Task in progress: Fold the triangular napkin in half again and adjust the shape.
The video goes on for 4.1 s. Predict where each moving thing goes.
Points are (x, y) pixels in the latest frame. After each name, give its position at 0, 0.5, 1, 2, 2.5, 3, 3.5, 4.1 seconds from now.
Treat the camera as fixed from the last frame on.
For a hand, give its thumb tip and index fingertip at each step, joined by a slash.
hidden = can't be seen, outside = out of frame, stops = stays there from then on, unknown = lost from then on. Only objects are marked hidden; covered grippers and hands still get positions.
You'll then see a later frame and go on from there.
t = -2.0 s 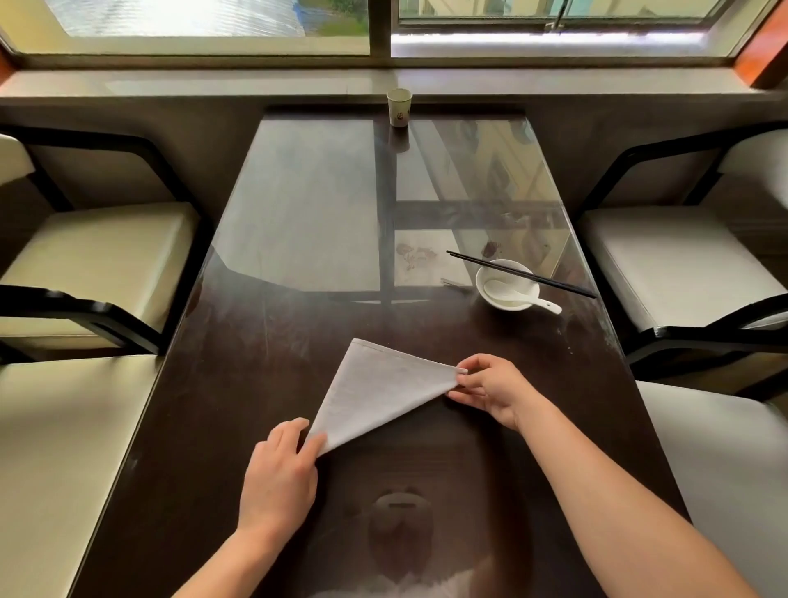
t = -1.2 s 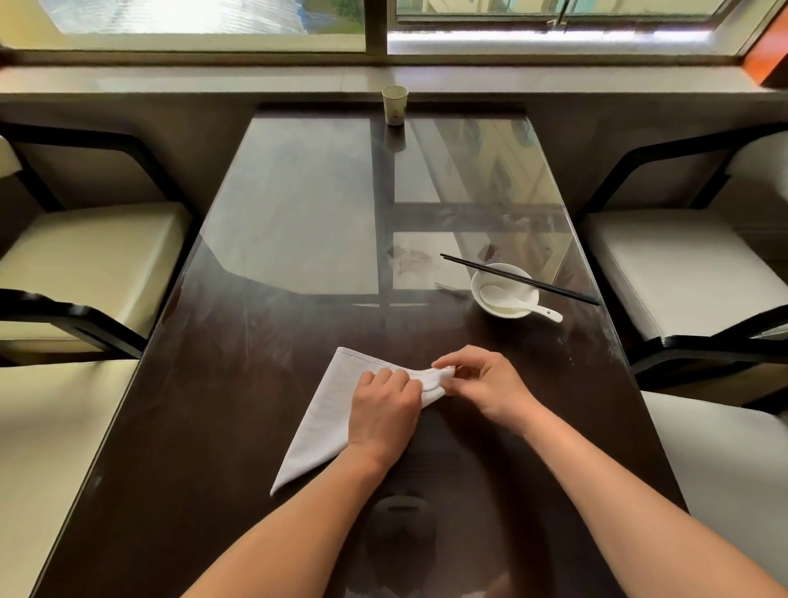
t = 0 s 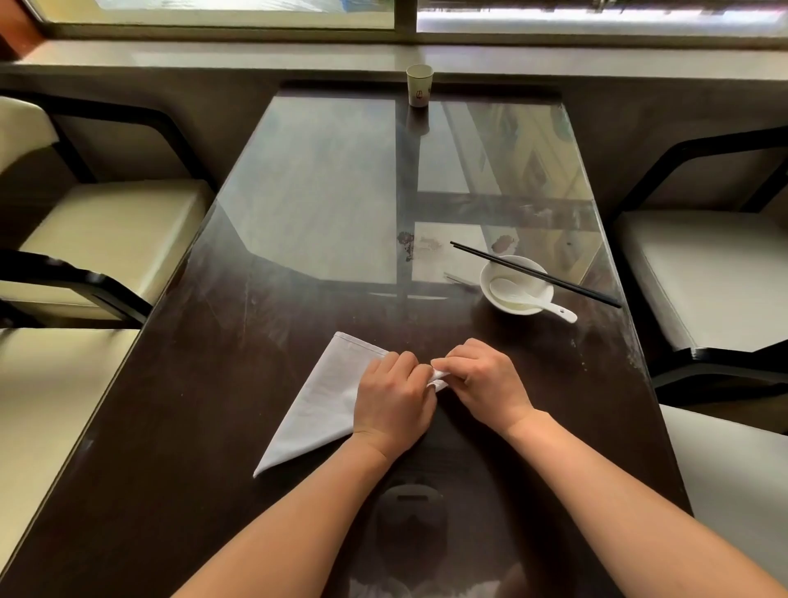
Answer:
white cloth napkin: (342, 388) (343, 388) (351, 385) (335, 390) (344, 388) (356, 386) (385, 441) (384, 445)
left hand: (424, 382)/(421, 385) (411, 409)/(421, 391) (374, 465)/(361, 406) (387, 391)/(395, 397) (413, 417)/(413, 394) (389, 464)/(374, 408) (295, 449)/(290, 422) (378, 545)/(374, 471)
right hand: (444, 375)/(437, 370) (448, 379)/(435, 376) (429, 388)/(445, 361) (455, 361)/(457, 370) (452, 380)/(453, 380) (444, 385)/(446, 383) (459, 495)/(467, 478) (391, 555)/(415, 479)

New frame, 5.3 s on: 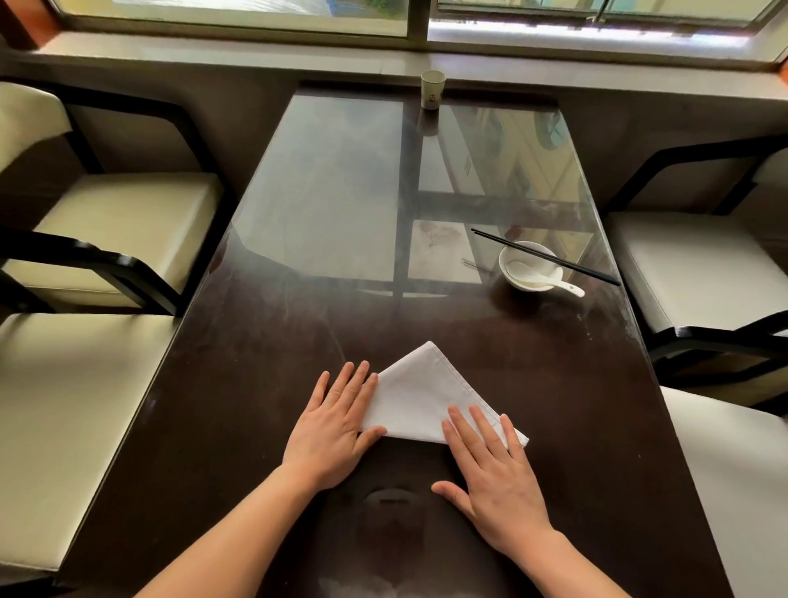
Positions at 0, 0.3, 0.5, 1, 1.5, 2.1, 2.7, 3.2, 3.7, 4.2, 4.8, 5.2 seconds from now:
white cloth napkin: (419, 399) (422, 396) (424, 399) (428, 397) (425, 399) (433, 375) (441, 380) (421, 398) (421, 399) (427, 397) (402, 390) (425, 399)
left hand: (383, 422)/(372, 371) (414, 472)/(400, 411) (411, 465)/(390, 405) (386, 446)/(373, 390) (380, 444)/(360, 390) (377, 440)/(358, 389) (377, 440)/(357, 390) (378, 440)/(357, 390) (380, 427)/(355, 376) (415, 412)/(396, 364) (385, 412)/(369, 369) (389, 412)/(370, 366)
right hand: (435, 483)/(449, 425) (406, 501)/(422, 434) (435, 493)/(458, 428) (372, 507)/(394, 433) (463, 482)/(488, 414) (370, 431)/(380, 364) (372, 417)/(389, 356) (452, 418)/(485, 375) (455, 421)/(487, 380) (455, 418)/(487, 380) (384, 394)/(419, 345) (470, 408)/(509, 374)

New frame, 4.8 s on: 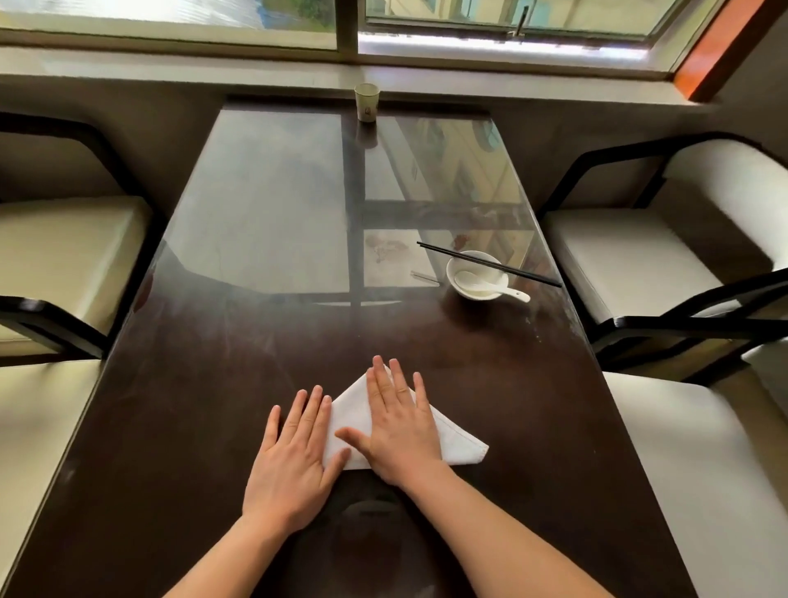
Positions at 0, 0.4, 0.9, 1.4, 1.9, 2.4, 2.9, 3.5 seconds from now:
white cloth napkin: (359, 419) (385, 425) (383, 427) (382, 429) (385, 428) (431, 398) (487, 366) (487, 351)
left hand: (344, 446)/(323, 400) (347, 445)/(324, 398) (314, 435)/(291, 412) (312, 446)/(314, 445) (313, 447)/(321, 442) (352, 403)/(360, 398) (423, 364)/(427, 362) (423, 351)/(427, 349)
right hand: (341, 428)/(374, 369) (430, 429)/(466, 388) (453, 443)/(473, 429) (451, 458)/(467, 453) (454, 436)/(452, 447) (506, 419)/(503, 425) (554, 383)/(551, 389) (549, 367)/(550, 376)

